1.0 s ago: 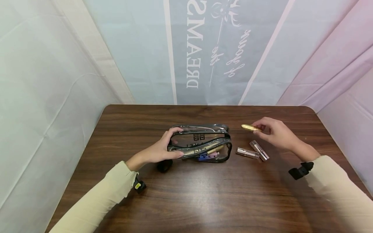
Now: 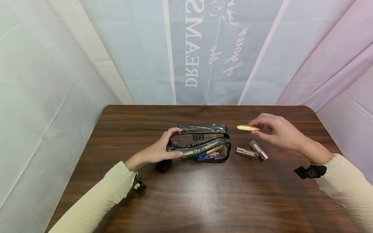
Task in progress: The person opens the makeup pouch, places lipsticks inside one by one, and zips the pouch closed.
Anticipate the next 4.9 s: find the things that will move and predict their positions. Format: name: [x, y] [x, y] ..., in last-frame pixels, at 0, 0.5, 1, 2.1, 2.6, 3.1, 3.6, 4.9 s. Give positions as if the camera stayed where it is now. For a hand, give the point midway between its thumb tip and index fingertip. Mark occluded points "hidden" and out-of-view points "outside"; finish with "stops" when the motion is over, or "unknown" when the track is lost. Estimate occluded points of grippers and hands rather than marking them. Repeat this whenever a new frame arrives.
gold bullet-shaped lipstick: [249, 128] [239, 129] [225, 131] [202, 135] [201, 137] [201, 137] [195, 145] [195, 145]
right hand: [255, 132] [246, 131] [231, 131] [207, 136] stops

